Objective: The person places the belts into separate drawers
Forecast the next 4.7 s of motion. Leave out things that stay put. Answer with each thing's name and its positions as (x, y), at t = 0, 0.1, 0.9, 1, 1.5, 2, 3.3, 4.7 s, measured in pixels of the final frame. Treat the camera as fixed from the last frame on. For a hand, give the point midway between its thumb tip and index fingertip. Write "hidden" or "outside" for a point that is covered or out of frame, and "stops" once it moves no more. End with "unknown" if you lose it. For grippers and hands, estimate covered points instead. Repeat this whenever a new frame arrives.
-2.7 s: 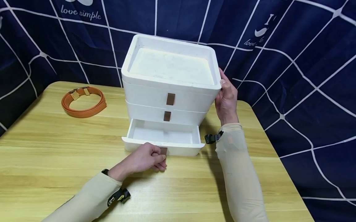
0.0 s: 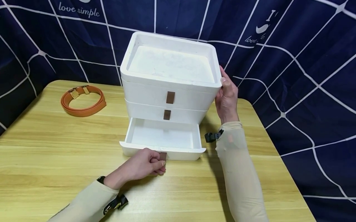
left hand: (169, 168) (169, 168) (169, 170) (169, 170) (169, 171) (163, 172) (91, 107) (92, 113)

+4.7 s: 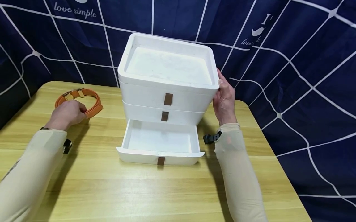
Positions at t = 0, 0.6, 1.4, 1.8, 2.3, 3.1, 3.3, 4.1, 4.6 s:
coiled orange leather belt: (79, 103) (80, 104) (85, 114) (86, 118) (90, 125) (114, 139) (124, 141) (157, 141) (158, 138)
left hand: (88, 114) (86, 111) (83, 120) (83, 126) (87, 139) (109, 158) (119, 159) (157, 152) (160, 147)

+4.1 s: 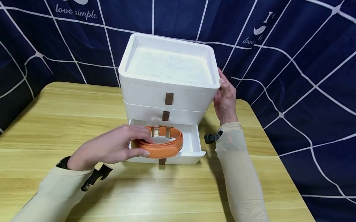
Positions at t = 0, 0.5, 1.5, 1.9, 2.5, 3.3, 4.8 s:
coiled orange leather belt: (157, 142) (159, 139) (162, 137) stops
left hand: (157, 153) (161, 147) (166, 146) (166, 147) (167, 146) (172, 165) (169, 169)

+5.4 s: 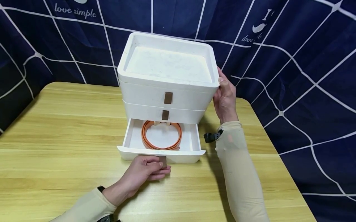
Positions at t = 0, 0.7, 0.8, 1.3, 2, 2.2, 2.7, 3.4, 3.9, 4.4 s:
left hand: (170, 167) (168, 165) (167, 164) (168, 162) (168, 157) (168, 157) (168, 155) (170, 153) (169, 152) (170, 150)

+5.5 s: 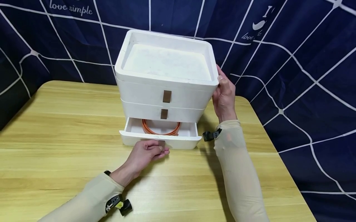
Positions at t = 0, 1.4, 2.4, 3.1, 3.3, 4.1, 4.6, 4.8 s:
left hand: (168, 149) (168, 147) (169, 144) (169, 143) (169, 143) (168, 141) stops

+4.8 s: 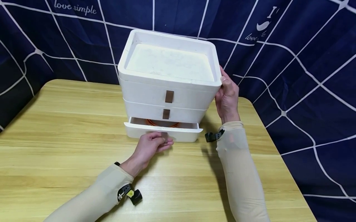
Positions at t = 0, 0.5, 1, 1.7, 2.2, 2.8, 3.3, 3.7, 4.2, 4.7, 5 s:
left hand: (171, 140) (171, 139) (171, 139) (171, 138) (171, 136) (170, 135) (171, 134) (171, 134) (171, 132) stops

